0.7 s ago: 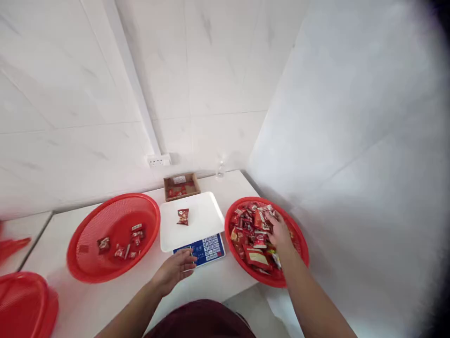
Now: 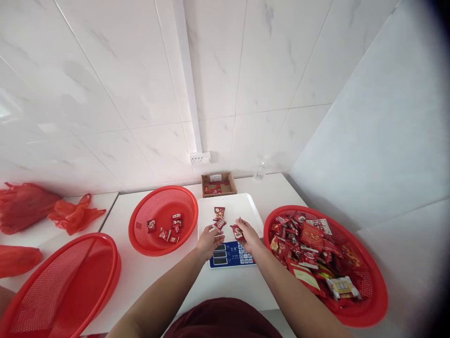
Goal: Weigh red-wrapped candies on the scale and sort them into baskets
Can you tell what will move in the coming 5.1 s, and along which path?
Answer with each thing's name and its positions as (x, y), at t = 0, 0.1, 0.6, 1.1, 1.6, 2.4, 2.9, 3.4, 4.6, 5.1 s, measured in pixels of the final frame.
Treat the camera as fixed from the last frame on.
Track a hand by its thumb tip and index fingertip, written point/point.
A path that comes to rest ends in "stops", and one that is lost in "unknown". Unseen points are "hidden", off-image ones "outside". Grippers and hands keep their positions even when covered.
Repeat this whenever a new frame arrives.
dark red candy packet: (238, 232) (238, 231) (227, 233) (203, 240) (213, 252) (229, 259) (240, 270) (241, 274) (193, 260) (174, 258)
small orange-red candy: hidden hidden hidden hidden hidden hidden hidden hidden (245, 228) (231, 229)
red candy with white lettering: hidden hidden hidden hidden hidden hidden hidden hidden (250, 236) (234, 219)
left hand: (220, 226)/(216, 224) (220, 228)/(211, 224) (229, 238)/(222, 228) (207, 247)/(203, 244) (212, 264)/(217, 249) (236, 265)/(238, 261) (249, 276)/(248, 270) (250, 280)/(249, 274) (199, 266)/(202, 261) (178, 263)/(181, 258)
right hand: (235, 219)/(237, 219) (236, 218)/(238, 220) (228, 223)/(227, 226) (228, 216)/(224, 217) (290, 243)/(292, 235) (314, 245)/(310, 246) (309, 254)/(312, 242) (320, 252)/(318, 245) (245, 228)/(247, 229) (227, 221)/(229, 218)

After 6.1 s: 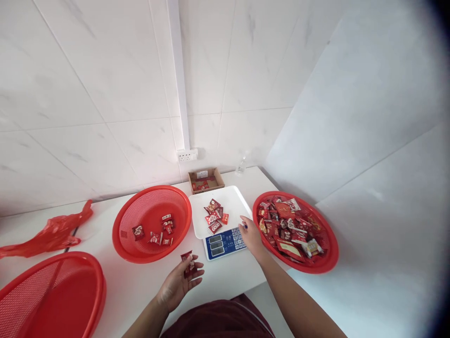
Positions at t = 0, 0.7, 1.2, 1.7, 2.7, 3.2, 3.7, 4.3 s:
red plastic basket: (153, 223) (153, 223) (159, 243) (69, 287) stops
red plastic basket: (49, 300) (49, 300) (49, 300) (96, 265) (158, 220) (157, 211) stops
dark red candy packet: (188, 260) (269, 240) (269, 225) (264, 230) (263, 239) (263, 242) (271, 251) (267, 246)
small orange-red candy: (225, 219) (225, 219) (225, 219) (225, 219) (225, 219) (225, 219) (219, 205) hidden
left hand: (191, 257)/(196, 258) (229, 236)/(223, 225) (147, 274)/(132, 264) unknown
right hand: (241, 225)/(239, 217) (273, 237)/(268, 236) (273, 220)/(269, 220) (266, 226)/(262, 226) (265, 234)/(262, 233) (265, 237)/(262, 236) (274, 246)/(270, 244) (270, 241)/(266, 241)

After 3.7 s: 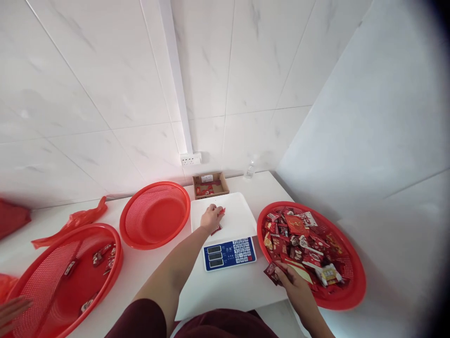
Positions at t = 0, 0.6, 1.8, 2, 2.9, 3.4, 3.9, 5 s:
red and white square candy: hidden hidden hidden hidden (237, 225) (231, 217) stops
left hand: (223, 213)/(224, 209) (200, 222)/(198, 212) (207, 249)/(207, 240) (209, 249)/(209, 240) (213, 229)/(205, 225) (215, 237)/(209, 232) (220, 245)/(214, 241) (216, 260)/(215, 259)
right hand: (276, 267)/(273, 263) (271, 261)/(267, 259) (310, 248)/(304, 242) (319, 239)/(317, 235) (235, 221)/(235, 219) (277, 232)/(278, 223) (300, 245)/(297, 234) (246, 227)/(246, 220)

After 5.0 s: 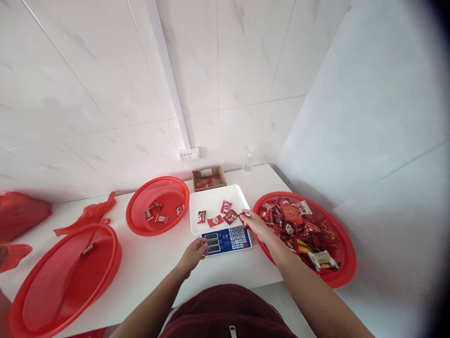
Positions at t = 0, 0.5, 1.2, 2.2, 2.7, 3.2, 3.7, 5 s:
red plastic basket: (157, 206) (157, 206) (157, 206) (157, 206) (157, 206) (157, 206) (157, 206) (151, 215)
dark red candy with pale picture: (231, 217) (235, 218) (211, 205) stops
left hand: (209, 243)/(209, 243) (235, 224)/(239, 219) (230, 218)/(232, 211) (210, 238)/(210, 232) (211, 238)/(211, 233) (208, 240)/(210, 234) (207, 247)/(209, 241) (139, 233)/(124, 223)
right hand: (239, 215)/(240, 209) (283, 235)/(282, 227) (290, 233)/(289, 223) (286, 258)/(278, 241) (315, 225)/(327, 214) (293, 259)/(288, 255) (253, 223)/(249, 223) (272, 261)/(274, 252)

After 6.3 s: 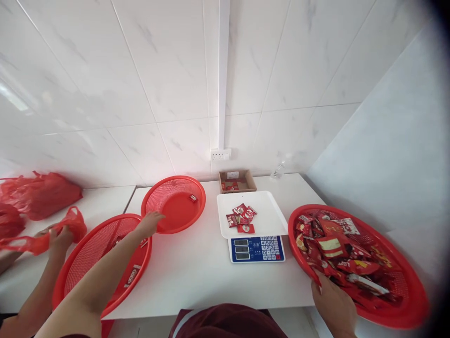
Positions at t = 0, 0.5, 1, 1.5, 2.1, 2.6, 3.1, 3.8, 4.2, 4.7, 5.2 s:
red plastic basket: (174, 205) (183, 203) stops
red and white square candy: (249, 214) (249, 214) (253, 212) (208, 192) hidden hidden hidden hidden hidden hidden hidden
small orange-red candy: hidden hidden hidden hidden hidden hidden hidden hidden (283, 233) (248, 208) (248, 208)
red candy with white label: hidden hidden hidden hidden hidden hidden (344, 256) (351, 255) (344, 256) (327, 258) (256, 239)
bunch of red candies: hidden hidden hidden hidden hidden hidden hidden (388, 249) (381, 256) (357, 258) (283, 233)
left hand: (161, 227)/(169, 218) (230, 225)/(227, 210) (255, 219)/(254, 210) (214, 196)/(211, 190) (232, 227)/(226, 213) (274, 250)/(272, 236) (312, 253)/(308, 243) (351, 246)/(346, 247) (303, 225)/(300, 224) (262, 214)/(259, 217) (258, 238)/(255, 236)
right hand: (317, 280)/(316, 271) (318, 281)/(315, 271) (319, 282)/(313, 271) (316, 279)/(312, 265) (335, 260)/(333, 245) (319, 270)/(311, 246) (356, 249)/(349, 239) (376, 250)/(362, 245) (371, 254)/(360, 251) (346, 253)/(338, 251) (275, 228)/(274, 232)

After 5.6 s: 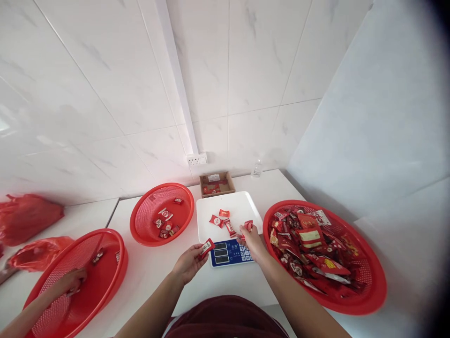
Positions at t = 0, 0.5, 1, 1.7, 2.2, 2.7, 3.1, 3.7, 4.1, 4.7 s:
red candy with white label: (206, 248) (205, 244) (208, 238) (212, 230) stops
bunch of red candies: (243, 232) (224, 222) (221, 218) stops
dark red patterned candy: hidden hidden hidden hidden hidden hidden (304, 250) (233, 233) (227, 229) (226, 228)
left hand: (204, 248)/(202, 246) (203, 244)/(201, 243) (227, 230)/(224, 215) (225, 259)/(225, 250) (243, 262)/(245, 255) (242, 262)/(246, 257) (241, 263)/(245, 258) (217, 258)/(219, 247) (231, 238)/(225, 216) (221, 251)/(218, 231)
right hand: (239, 224)/(242, 223) (232, 232)/(232, 227) (254, 285)/(254, 279) (291, 268)/(292, 259) (294, 264)/(288, 258) (295, 270)/(293, 266) (301, 243)/(299, 246) (236, 225)/(233, 225) (279, 264)/(276, 262) (280, 266)/(281, 258)

